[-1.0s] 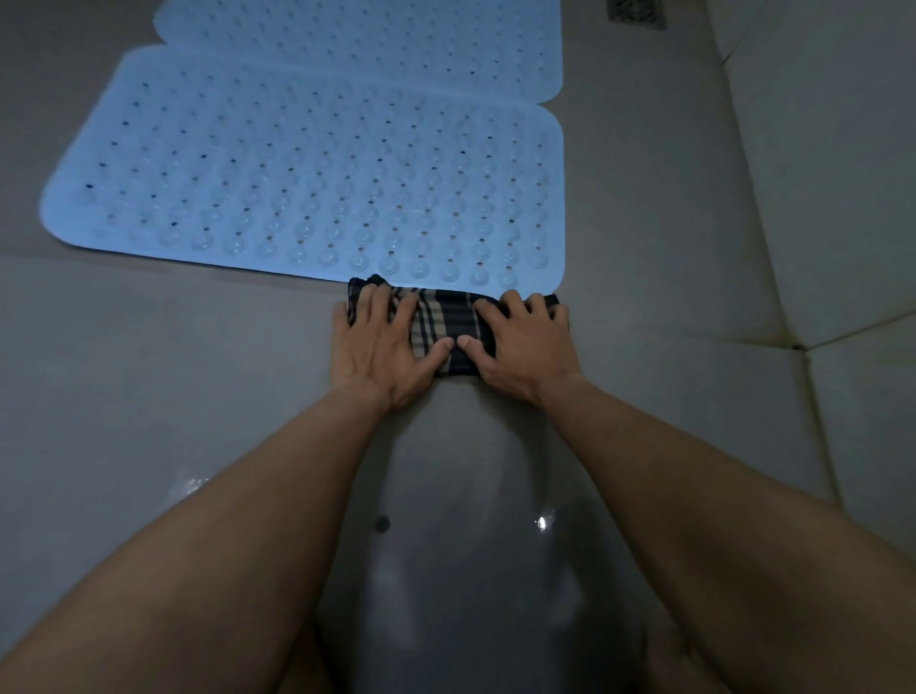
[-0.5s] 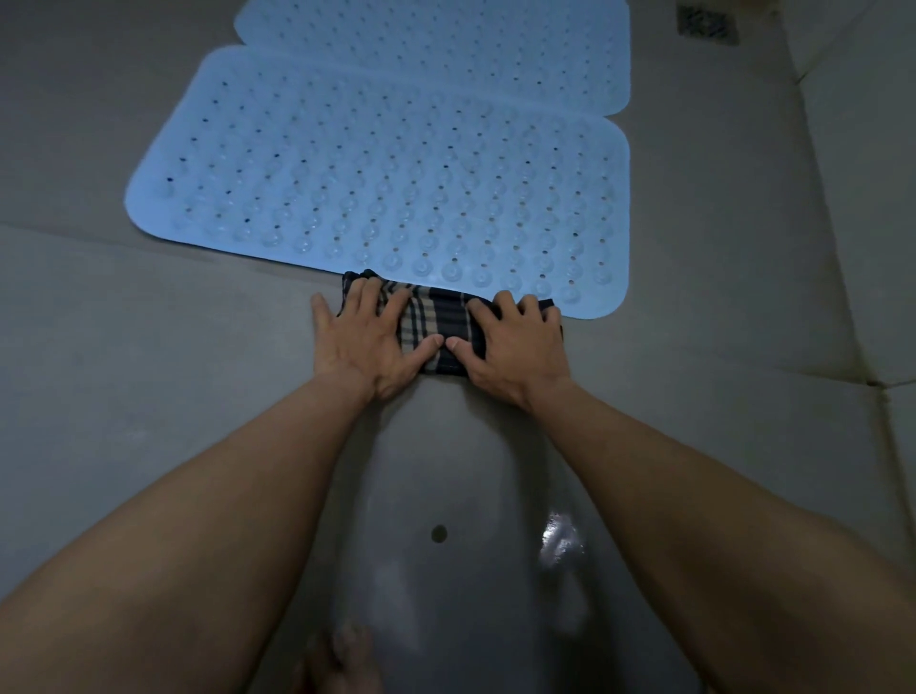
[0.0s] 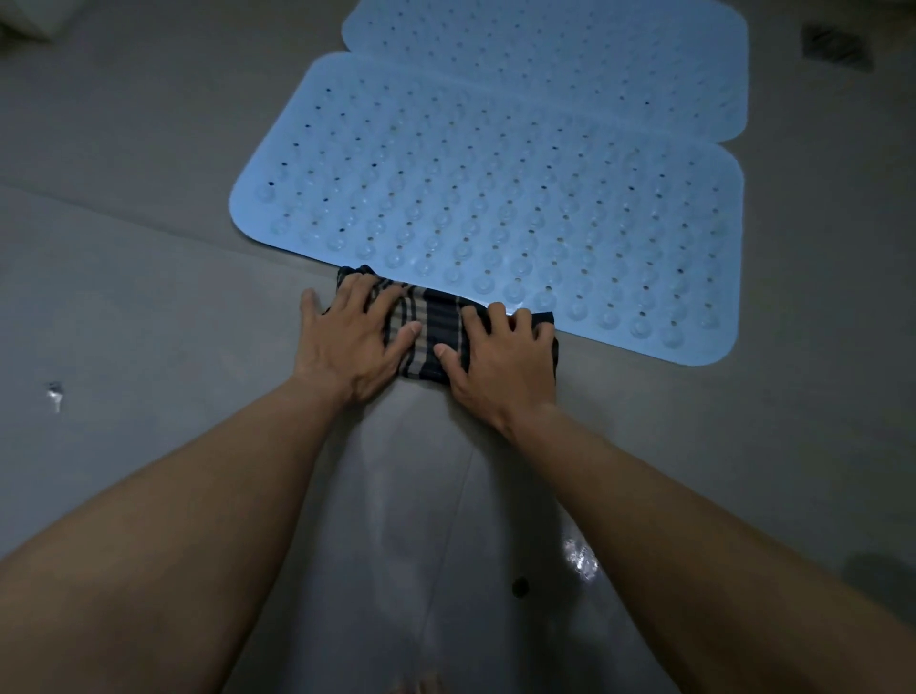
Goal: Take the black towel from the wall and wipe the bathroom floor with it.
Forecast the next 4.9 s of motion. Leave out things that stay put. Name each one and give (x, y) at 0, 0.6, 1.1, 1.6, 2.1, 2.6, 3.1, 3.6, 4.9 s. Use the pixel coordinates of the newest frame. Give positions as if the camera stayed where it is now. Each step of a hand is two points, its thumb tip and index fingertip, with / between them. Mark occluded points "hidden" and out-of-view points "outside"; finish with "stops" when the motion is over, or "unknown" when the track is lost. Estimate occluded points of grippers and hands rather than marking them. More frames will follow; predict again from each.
black plaid towel: (441, 332) (323, 297) (245, 271) (193, 255) (159, 223) (152, 165) (145, 153) (170, 101) (274, 3)
left hand: (413, 320)/(396, 285) (291, 280)/(281, 248) (208, 254)/(199, 224) (158, 239)/(149, 209) (124, 208)/(120, 178) (123, 157)/(114, 123) (130, 145)/(109, 116) (156, 94)/(138, 63) outside
right hand: (444, 344)/(476, 316) (333, 307)/(354, 276) (249, 296)/(265, 262) (191, 272)/(207, 233) (151, 244)/(175, 213) (155, 182)/(166, 148) (159, 172)/(171, 141) (180, 112)/(189, 83) (284, 22)/outside

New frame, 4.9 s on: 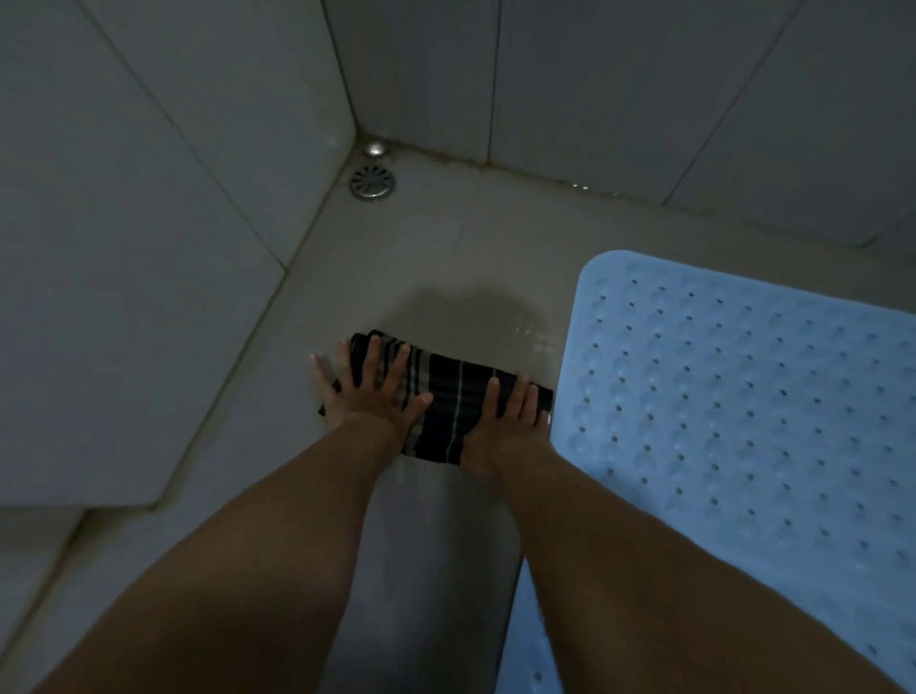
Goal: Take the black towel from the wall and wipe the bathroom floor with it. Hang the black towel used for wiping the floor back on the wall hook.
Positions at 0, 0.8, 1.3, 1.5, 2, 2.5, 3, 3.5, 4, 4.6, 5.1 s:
black plaid towel: (447, 405) (492, 263) (509, 220) (514, 209) outside hidden hidden hidden hidden hidden hidden
left hand: (428, 390)/(395, 340) (467, 235)/(459, 208) (478, 189)/(460, 180) (485, 163)/(471, 156) outside unknown
right hand: (463, 435)/(498, 375) (522, 280)/(534, 254) (553, 224)/(562, 200) (569, 196)/(584, 190) outside unknown

